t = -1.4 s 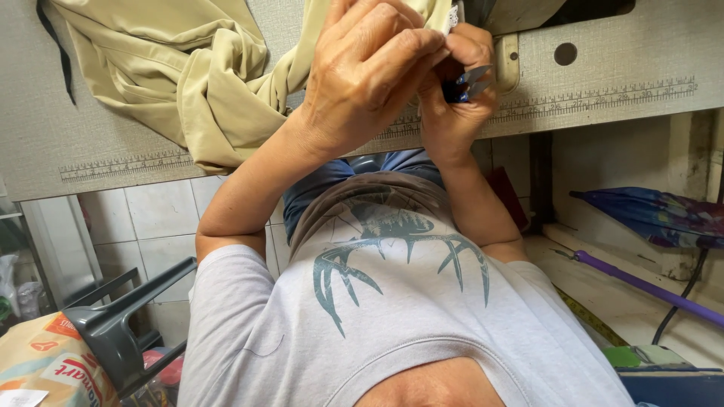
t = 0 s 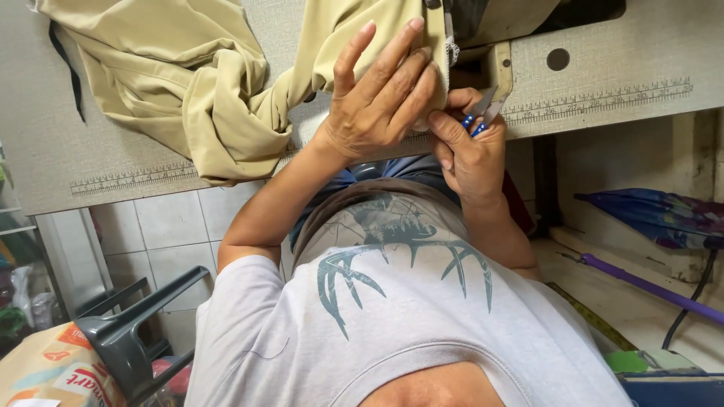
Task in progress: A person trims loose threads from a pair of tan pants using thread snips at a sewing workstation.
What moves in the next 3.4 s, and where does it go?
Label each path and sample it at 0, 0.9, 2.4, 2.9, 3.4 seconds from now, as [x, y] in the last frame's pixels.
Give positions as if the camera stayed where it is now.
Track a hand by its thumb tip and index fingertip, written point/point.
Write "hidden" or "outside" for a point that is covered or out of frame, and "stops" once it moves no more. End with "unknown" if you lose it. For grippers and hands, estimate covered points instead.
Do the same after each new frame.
tan pants: [232, 90] [237, 90] hidden hidden [183, 102]
blue-handled thread snips: [481, 115] [480, 112] [518, 83] [492, 83] outside
left hand: [432, 86]/[437, 72] [425, 73]/[445, 42] unknown
right hand: [435, 113]/[439, 109] [428, 105]/[448, 84] [506, 93]/[518, 61] [460, 78]/[479, 41] [385, 4]/outside

